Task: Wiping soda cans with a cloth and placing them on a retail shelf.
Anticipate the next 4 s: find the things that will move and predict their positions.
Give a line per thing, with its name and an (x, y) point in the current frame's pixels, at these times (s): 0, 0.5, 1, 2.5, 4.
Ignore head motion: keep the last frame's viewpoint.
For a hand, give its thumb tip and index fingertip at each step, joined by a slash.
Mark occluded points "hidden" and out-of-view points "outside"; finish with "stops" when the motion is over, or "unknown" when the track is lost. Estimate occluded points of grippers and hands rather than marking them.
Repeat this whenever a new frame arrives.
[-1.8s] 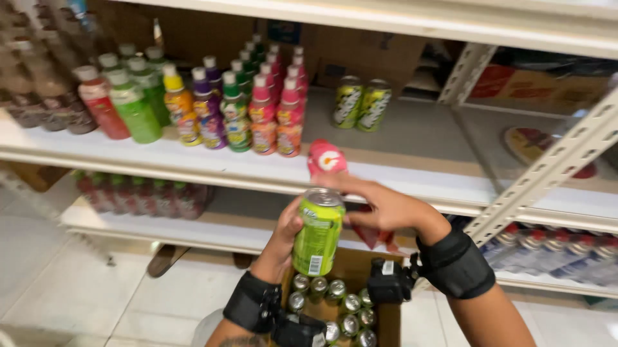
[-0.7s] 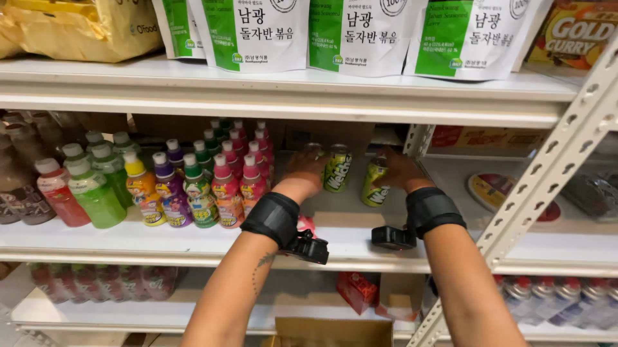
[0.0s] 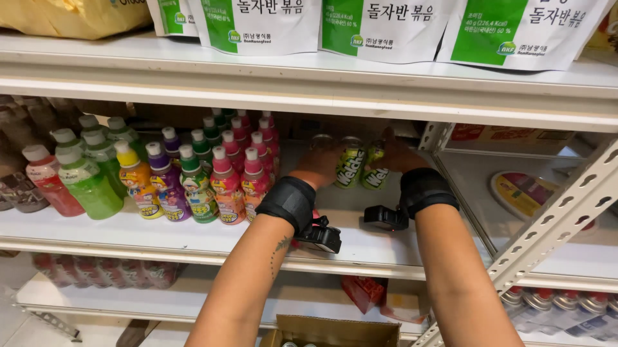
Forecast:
pink cloth with a daisy print: (317, 222) (317, 222) (317, 222) (317, 222) (345, 290)
left hand: (337, 169)/(352, 143) (341, 168)/(356, 147) (340, 178)/(359, 146) (302, 261)/(324, 231) (294, 322)/(313, 312)
right hand: (367, 172)/(387, 128) (366, 170)/(385, 128) (370, 174)/(379, 132) outside/(314, 339) (328, 318)/(325, 293)

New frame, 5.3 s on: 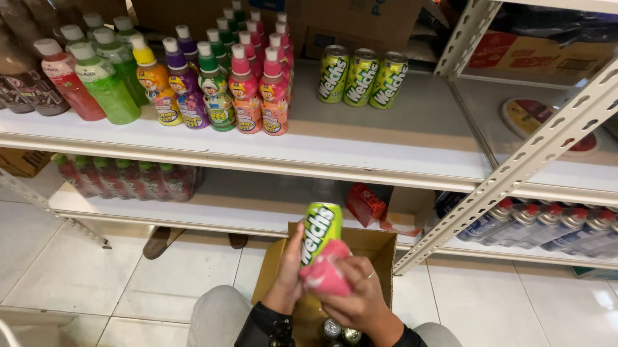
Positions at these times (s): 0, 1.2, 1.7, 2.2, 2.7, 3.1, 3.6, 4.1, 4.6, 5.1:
pink cloth with a daisy print: (327, 271) (340, 256) (331, 267) (338, 261) (358, 228) (324, 257) (311, 246) (271, 180) (292, 139) (309, 148)
green Welch's soda can: (320, 234) (327, 240) (322, 242) (320, 242) (330, 245) (314, 222) (292, 217) (273, 223) (248, 212) (327, 184)
left hand: (302, 227)/(324, 223) (309, 229)/(332, 228) (298, 225)/(326, 228) (305, 225)/(321, 220) (318, 226)/(339, 225) (301, 215)/(323, 217) (279, 211)/(296, 206) (294, 232)/(263, 192) (239, 211)/(243, 181) (330, 188)/(324, 149)
right hand: (327, 292)/(320, 280) (330, 284)/(330, 276) (328, 294)/(319, 281) (343, 278)/(334, 263) (358, 238)/(351, 220) (317, 280)/(307, 280) (305, 273)/(304, 277) (285, 197)/(259, 188) (302, 159)/(286, 149) (348, 190)/(319, 139)

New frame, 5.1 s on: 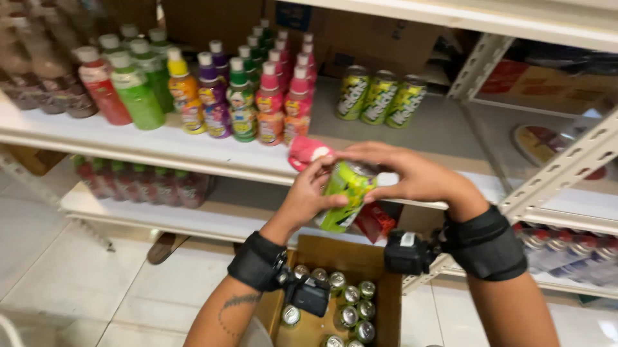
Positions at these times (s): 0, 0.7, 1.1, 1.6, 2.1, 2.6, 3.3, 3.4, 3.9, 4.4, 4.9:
pink cloth with a daisy print: (309, 153) (309, 153) (309, 153) (309, 153) (309, 153) (309, 153) (309, 153) (309, 153) (309, 153) (309, 153) (282, 196)
green Welch's soda can: (345, 196) (433, 129) (425, 120) (421, 120) (420, 117) hidden hidden hidden (424, 103) stops
green Welch's soda can: hidden hidden hidden hidden hidden hidden hidden hidden (323, 283) (293, 237) (248, 237)
left hand: (345, 200)/(340, 161) (361, 102)/(368, 78) (350, 115)/(367, 90) (354, 117)/(369, 94) (364, 132)/(378, 104) (342, 199)/(353, 176) (350, 185)/(356, 173) (353, 186)/(357, 172) (347, 200)/(353, 172) (308, 255)/(287, 213) (223, 232)/(253, 221)
right hand: (366, 202)/(340, 152) (437, 130)/(439, 97) (426, 123)/(427, 95) (422, 123)/(422, 94) (419, 122)/(429, 78) (365, 284)/(349, 272) (265, 311)/(261, 302) (267, 314)/(264, 304) (323, 289)/(322, 267) (303, 223)/(301, 193) (292, 206)/(295, 184)

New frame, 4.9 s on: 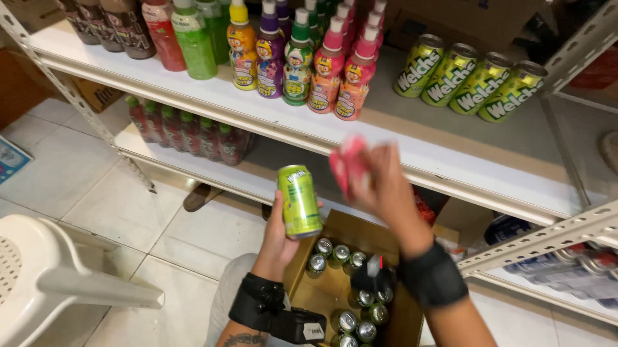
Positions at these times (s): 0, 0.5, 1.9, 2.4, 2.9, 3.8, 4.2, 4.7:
pink cloth with a daisy print: (350, 166) (368, 200) (360, 242) (352, 261) (360, 256) (401, 220) (373, 250) (357, 259)
green Welch's soda can: (299, 201) (344, 229) (353, 236) (351, 230) (352, 229) (364, 254) (344, 226) (340, 226)
left hand: (277, 192)/(305, 187) (322, 211)/(347, 211) (334, 226)/(359, 232) (331, 217)/(358, 224) (334, 215)/(355, 215) (354, 233)/(372, 233) (330, 208)/(354, 214) (324, 208)/(343, 216)
right hand: (351, 178)/(359, 157) (357, 215)/(356, 198) (352, 268)/(352, 253) (348, 289)/(343, 276) (349, 283)/(343, 265) (388, 230)/(387, 213) (361, 264)/(359, 249) (355, 278)/(337, 269)

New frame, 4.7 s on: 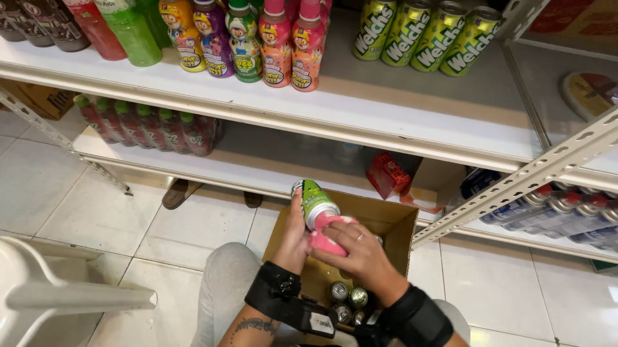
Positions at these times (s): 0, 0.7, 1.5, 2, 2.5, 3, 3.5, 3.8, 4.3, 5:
pink cloth with a daisy print: (331, 236) (373, 214) (342, 182) (337, 98) (331, 103) stops
green Welch's soda can: (317, 204) (320, 210) (284, 200) (272, 177) (469, 123) (497, 108) (508, 77) (505, 60) (496, 53) (495, 48)
left hand: (298, 189)/(319, 194) (331, 215)/(317, 185) (310, 220)/(289, 174) (295, 195)/(274, 145) (458, 155)/(441, 99) (479, 134)/(471, 83) (443, 104)/(459, 52) (431, 70)/(452, 36) (445, 66)/(460, 39) (433, 148)/(457, 113)
right hand: (331, 255)/(310, 249) (374, 236)/(374, 202) (349, 201)/(332, 161) (336, 115)/(332, 68) (451, 147)/(456, 88) (480, 119)/(490, 82) (494, 83)/(507, 53) (491, 71)/(504, 44) (480, 67)/(489, 39) (479, 62)/(490, 32)

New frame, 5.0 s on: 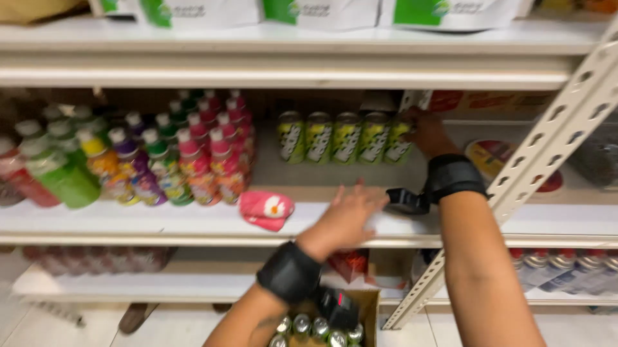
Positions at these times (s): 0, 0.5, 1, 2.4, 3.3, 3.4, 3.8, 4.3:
pink cloth with a daisy print: (266, 209) (266, 209) (266, 209) (266, 209) (245, 304) outside (277, 320) (297, 301)
green Welch's soda can: (400, 138) (361, 158) stops
green Welch's soda can: hidden hidden hidden (258, 328) (210, 309) (226, 310) (248, 327) (265, 330)
left hand: (371, 235)/(385, 197) (300, 268)/(303, 223) (273, 239)/(301, 229) (254, 293)/(260, 265) (177, 304)/(208, 290) (195, 308)/(231, 296) (225, 312)/(254, 301) (247, 321)/(269, 311)
right hand: (401, 141)/(402, 116) (429, 171)/(429, 164) (281, 346)/(280, 336) (267, 344)/(265, 309) (225, 342)/(221, 314) outside outside/(248, 338) (278, 329)/(273, 309)

